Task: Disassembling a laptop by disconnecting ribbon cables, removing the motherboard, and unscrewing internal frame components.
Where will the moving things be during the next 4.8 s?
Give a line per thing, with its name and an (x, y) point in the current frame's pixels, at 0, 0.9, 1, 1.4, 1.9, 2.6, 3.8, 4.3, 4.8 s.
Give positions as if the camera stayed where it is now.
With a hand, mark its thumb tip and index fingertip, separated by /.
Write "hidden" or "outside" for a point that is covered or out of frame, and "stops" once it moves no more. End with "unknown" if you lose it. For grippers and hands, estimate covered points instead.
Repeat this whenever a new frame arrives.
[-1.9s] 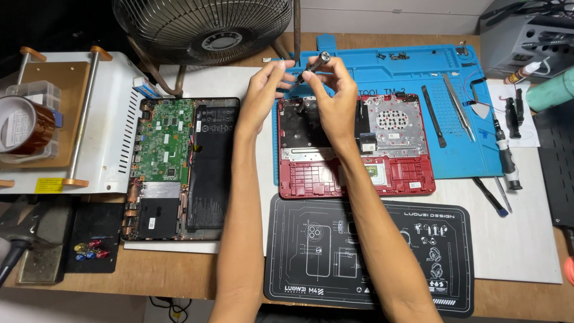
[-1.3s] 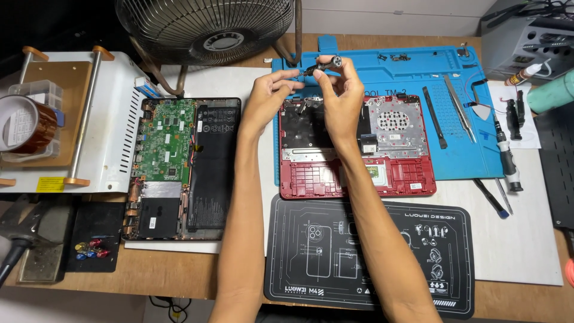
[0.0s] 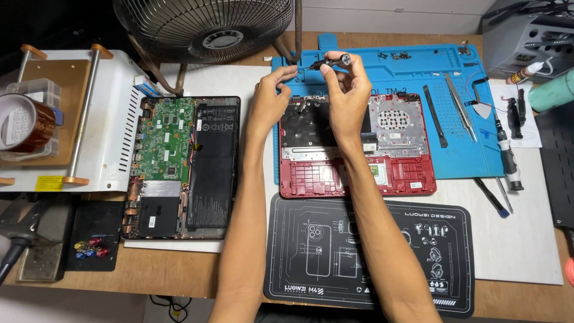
black precision screwdriver with silver cap: (326, 63) (330, 61) (330, 61) (330, 62) (332, 62) (337, 61) (448, 97) (485, 89) (449, 102)
left hand: (284, 88)/(297, 65) (281, 90)/(293, 65) (281, 90)/(293, 65) (281, 90)/(293, 65) (281, 90)/(292, 65) (281, 90)/(294, 66) (290, 83)/(297, 71) (298, 95)/(293, 97) (303, 97)/(291, 97)
right hand: (324, 66)/(328, 58) (326, 64)/(330, 57) (326, 64)/(330, 57) (326, 65)/(330, 57) (328, 64)/(332, 58) (333, 62)/(337, 55) (433, 115)/(433, 102) (475, 104)/(475, 94) (436, 106)/(442, 116)

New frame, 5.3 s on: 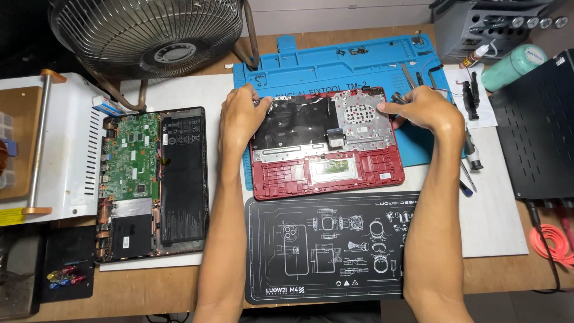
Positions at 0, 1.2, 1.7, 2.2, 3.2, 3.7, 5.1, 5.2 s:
black precision screwdriver with silver cap: (400, 100) (415, 100) (415, 101) (419, 104) (419, 106) (423, 104) (426, 84) (428, 83)
red laptop keyboard frame with attached screen: (325, 144) (340, 144) (341, 143) (340, 144) (345, 142) (346, 133) (352, 115) (353, 111)
left hand: (268, 98)/(258, 101) (284, 101)/(277, 100) (285, 102)/(277, 99) (273, 102)/(273, 95) (278, 100)/(268, 98) (273, 95)/(266, 93) (318, 140)/(327, 127) (318, 126)/(329, 120)
right hand: (384, 110)/(398, 123) (396, 109)/(412, 126) (400, 107)/(412, 124) (407, 108)/(415, 122) (408, 110)/(421, 124) (408, 104)/(426, 117) (413, 94)/(400, 92) (414, 92)/(404, 90)

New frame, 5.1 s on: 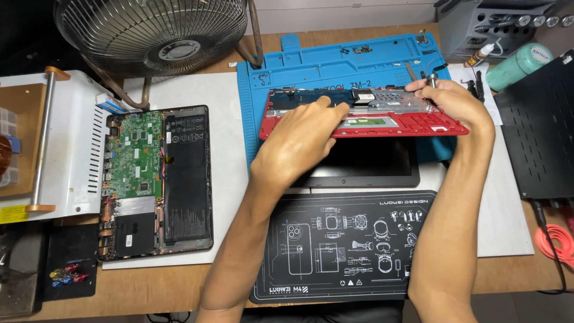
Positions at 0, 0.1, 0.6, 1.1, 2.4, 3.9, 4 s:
black precision screwdriver with silver cap: (432, 82) (434, 81) (532, 49) hidden (333, 200) (359, 190) (357, 190)
red laptop keyboard frame with attached screen: (357, 113) (359, 109) (365, 94) (362, 102) (356, 90) (349, 126) (347, 129)
left hand: (324, 137)/(333, 124) (324, 123)/(335, 117) (340, 93)/(336, 88) (324, 111)/(331, 109) (316, 90)/(310, 87) (308, 179)/(328, 116) (317, 172)/(329, 109)
right hand: (419, 92)/(406, 90) (420, 90)/(410, 88) (508, 39)/(482, 51) (491, 160)/(442, 139) (322, 177)/(318, 168) (346, 164)/(346, 164) (344, 169)/(345, 168)

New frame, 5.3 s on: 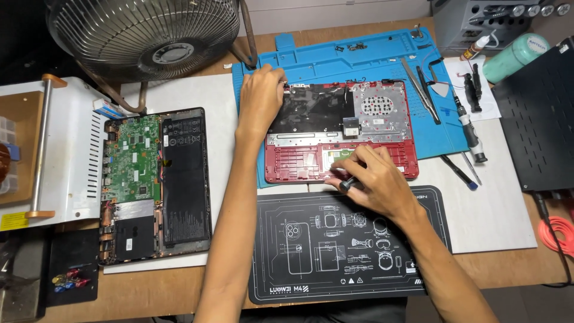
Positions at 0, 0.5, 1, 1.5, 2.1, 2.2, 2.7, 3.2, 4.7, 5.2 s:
black precision screwdriver with silver cap: (348, 182) (354, 180) (393, 139) (368, 72) (355, 80) (356, 80) (356, 83) (364, 77) (371, 76) (377, 70)
right hand: (333, 181)/(337, 170) (339, 171)/(341, 166) (376, 124)/(379, 125) (367, 83)/(350, 74) (357, 87)/(344, 85) (358, 88)/(345, 83) (357, 89)/(342, 83) (364, 82)/(353, 77) (363, 80)/(359, 80) (367, 71)/(366, 74)

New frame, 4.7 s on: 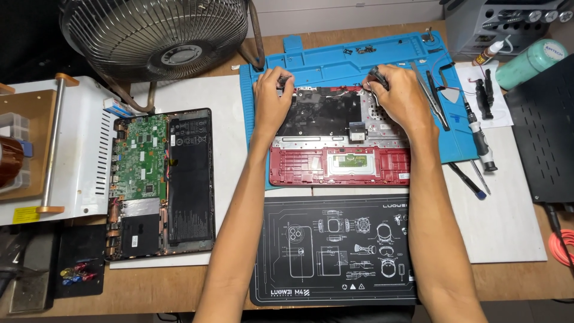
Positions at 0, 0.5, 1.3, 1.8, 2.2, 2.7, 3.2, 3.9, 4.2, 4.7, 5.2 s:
black precision screwdriver with silver cap: (380, 79) (387, 73) (380, 78) (380, 77) (395, 69) (418, 62) (415, 62) (304, 178) (314, 181) (332, 188) (315, 76)
red laptop keyboard frame with attached screen: (343, 136) (343, 136) (343, 136) (343, 136) (343, 136) (343, 136) (343, 136) (343, 136) (347, 137) (362, 129) (368, 82)
left hand: (292, 80)/(292, 82) (290, 80)/(292, 83) (292, 80)/(292, 82) (292, 80)/(292, 82) (290, 80)/(292, 83) (290, 80)/(292, 84) (291, 80)/(291, 84) (292, 78)/(292, 80) (292, 78)/(292, 80) (293, 84)/(292, 90) (268, 56)/(283, 74)
right hand: (372, 83)/(368, 83) (377, 74)/(375, 77) (369, 83)/(368, 84) (372, 82)/(371, 85) (388, 67)/(385, 73) (408, 55)/(402, 61) (397, 58)/(395, 60) (307, 196)/(304, 171) (314, 186)/(315, 175) (326, 172)/(320, 157) (293, 77)/(332, 76)

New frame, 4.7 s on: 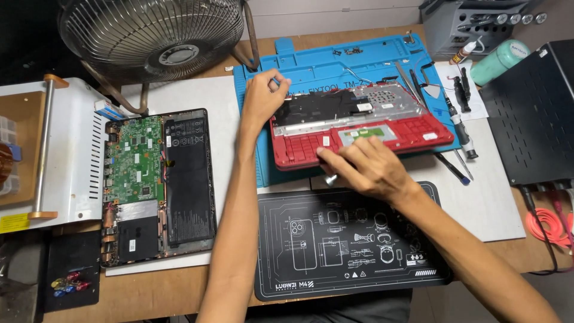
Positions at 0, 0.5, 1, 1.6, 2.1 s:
black precision screwdriver with silver cap: (333, 178) (316, 70) outside hidden hidden
red laptop keyboard frame with attached screen: (355, 124) (361, 77) (352, 52) stops
left hand: (287, 83)/(286, 88) (266, 55)/(279, 72) (245, 54)/(276, 61) (238, 53)/(271, 72) (237, 52)/(271, 69)
right hand: (327, 163)/(320, 148) (295, 72)/(331, 70) (326, 3)/(325, 0) outside/(330, 2) outside/(330, 2)

